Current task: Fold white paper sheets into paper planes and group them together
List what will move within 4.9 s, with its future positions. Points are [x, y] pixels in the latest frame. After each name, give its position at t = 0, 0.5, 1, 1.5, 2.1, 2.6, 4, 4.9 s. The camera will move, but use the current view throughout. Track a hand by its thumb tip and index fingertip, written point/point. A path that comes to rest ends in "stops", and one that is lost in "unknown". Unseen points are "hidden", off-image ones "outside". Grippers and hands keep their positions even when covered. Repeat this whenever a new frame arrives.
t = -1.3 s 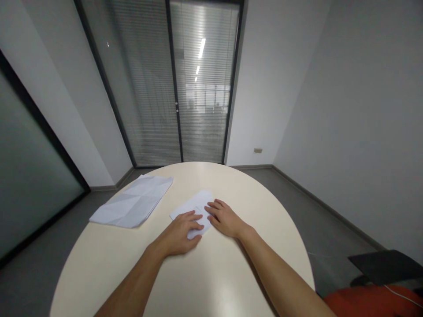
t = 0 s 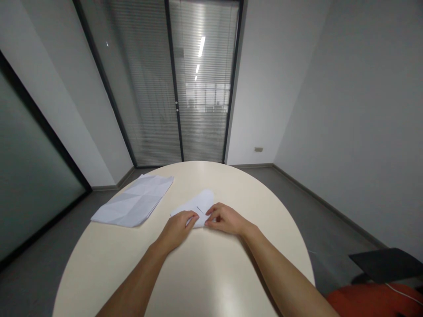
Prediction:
folded white paper sheet: [196, 210] [196, 210] [196, 210] [197, 211] [199, 212] [199, 212] [202, 213] [204, 212]
left hand: [197, 217]/[199, 220] [194, 215]/[196, 205] [193, 215]/[195, 203] [192, 218]/[197, 205] [197, 222]/[199, 215] [198, 222]/[198, 213] [200, 225]/[198, 210] [195, 217]/[200, 211]
right hand: [206, 225]/[208, 226] [206, 223]/[206, 225] [206, 222]/[207, 225] [208, 223]/[201, 213] [207, 227]/[202, 221] [206, 228]/[199, 214] stops

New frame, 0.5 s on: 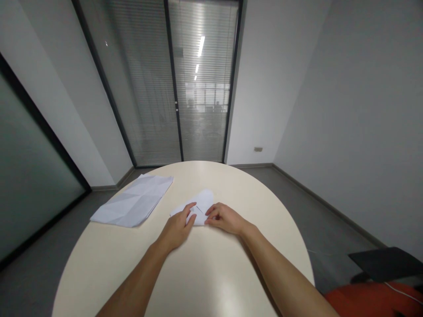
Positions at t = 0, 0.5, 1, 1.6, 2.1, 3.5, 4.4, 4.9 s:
folded white paper sheet: [196, 210] [196, 210] [197, 211] [199, 212] [199, 212] [202, 213] [204, 213] [212, 228]
left hand: [194, 215]/[196, 205] [193, 215]/[195, 203] [192, 219]/[196, 205] [197, 222]/[199, 215] [198, 222]/[198, 213] [200, 225]/[198, 210] [195, 217]/[200, 211] [193, 220]/[204, 215]
right hand: [206, 223]/[206, 225] [206, 222]/[207, 225] [208, 223]/[201, 213] [207, 227]/[202, 221] [205, 228]/[199, 214] [206, 224]/[199, 213] [208, 224]/[202, 213] [209, 221]/[203, 211]

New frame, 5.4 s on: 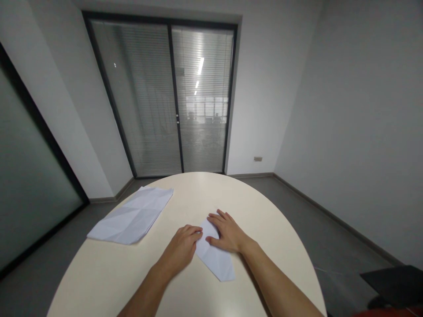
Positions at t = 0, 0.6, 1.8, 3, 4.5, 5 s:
folded white paper sheet: [213, 248] [211, 247] [207, 245] [201, 247] [206, 240] [205, 240]
left hand: [193, 241]/[206, 237] [196, 238]/[203, 234] [199, 241]/[200, 227] [196, 241]/[209, 236] [196, 242]/[204, 235] [202, 256]/[205, 234]
right hand: [208, 242]/[207, 218] [208, 240]/[210, 217] [209, 237]/[208, 224] [206, 234]/[198, 224] [215, 234]/[209, 233] [216, 235]/[210, 233]

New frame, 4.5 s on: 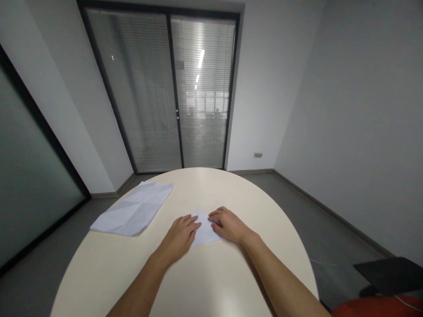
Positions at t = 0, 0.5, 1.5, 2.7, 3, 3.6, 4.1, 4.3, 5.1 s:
folded white paper sheet: [204, 231] [203, 230] [209, 237] [201, 226] [209, 237] [209, 237] [203, 228] [198, 224] [200, 223]
left hand: [194, 232]/[202, 226] [200, 245]/[203, 225] [201, 255]/[209, 234] [200, 240]/[202, 224] [201, 251]/[209, 232] [201, 252]/[210, 232] [202, 241]/[204, 224] [200, 236]/[199, 221] [200, 232]/[202, 224]
right hand: [212, 224]/[207, 224] [214, 226]/[208, 224] [211, 223]/[202, 219] [214, 217]/[211, 218] [211, 220]/[205, 220] [212, 220]/[205, 213] [213, 220]/[206, 215] [214, 219]/[207, 215] [206, 234]/[203, 226]

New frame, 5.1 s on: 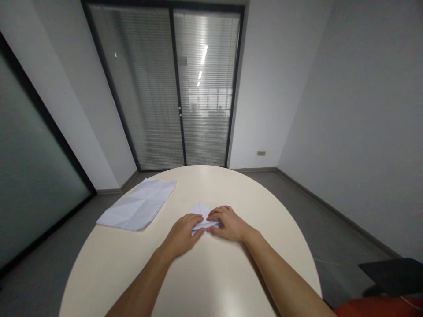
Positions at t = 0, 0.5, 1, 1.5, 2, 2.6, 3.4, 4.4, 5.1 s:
left hand: [203, 228]/[205, 220] [194, 218]/[198, 214] [192, 221]/[197, 213] [195, 221]/[202, 216] [205, 228]/[206, 219] [202, 220]/[205, 215] [200, 224]/[205, 217] [199, 225]/[205, 218] [199, 230]/[205, 220]
right hand: [209, 230]/[206, 222] [212, 217]/[207, 215] [210, 222]/[202, 218] [208, 224]/[200, 219] [211, 220]/[206, 220] stops

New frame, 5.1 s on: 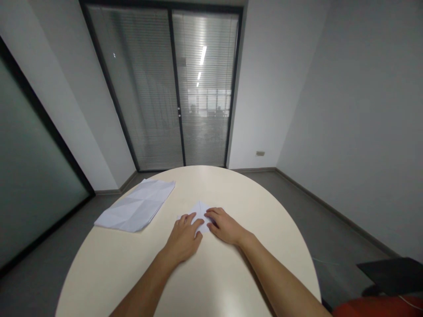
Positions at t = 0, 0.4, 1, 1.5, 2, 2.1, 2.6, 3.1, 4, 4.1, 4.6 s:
folded white paper sheet: [202, 218] [201, 218] [201, 219] [200, 228] [199, 232] [198, 231] [198, 219] [203, 214] [203, 208] [203, 210] [203, 221]
left hand: [197, 231]/[203, 222] [201, 228]/[202, 219] [202, 231]/[198, 218] [197, 227]/[197, 225] [196, 228]/[201, 228] [194, 227]/[201, 227] [199, 232]/[201, 224] [196, 223]/[199, 222] [187, 213]/[186, 209] stops
right hand: [210, 224]/[203, 217] [210, 225]/[206, 213] [221, 211]/[220, 216] [214, 217]/[208, 212] [221, 219]/[208, 215] [220, 219]/[209, 215] [215, 224]/[212, 221] [211, 219]/[212, 221] [219, 207]/[216, 206] [220, 206]/[216, 205] [222, 209]/[220, 196]

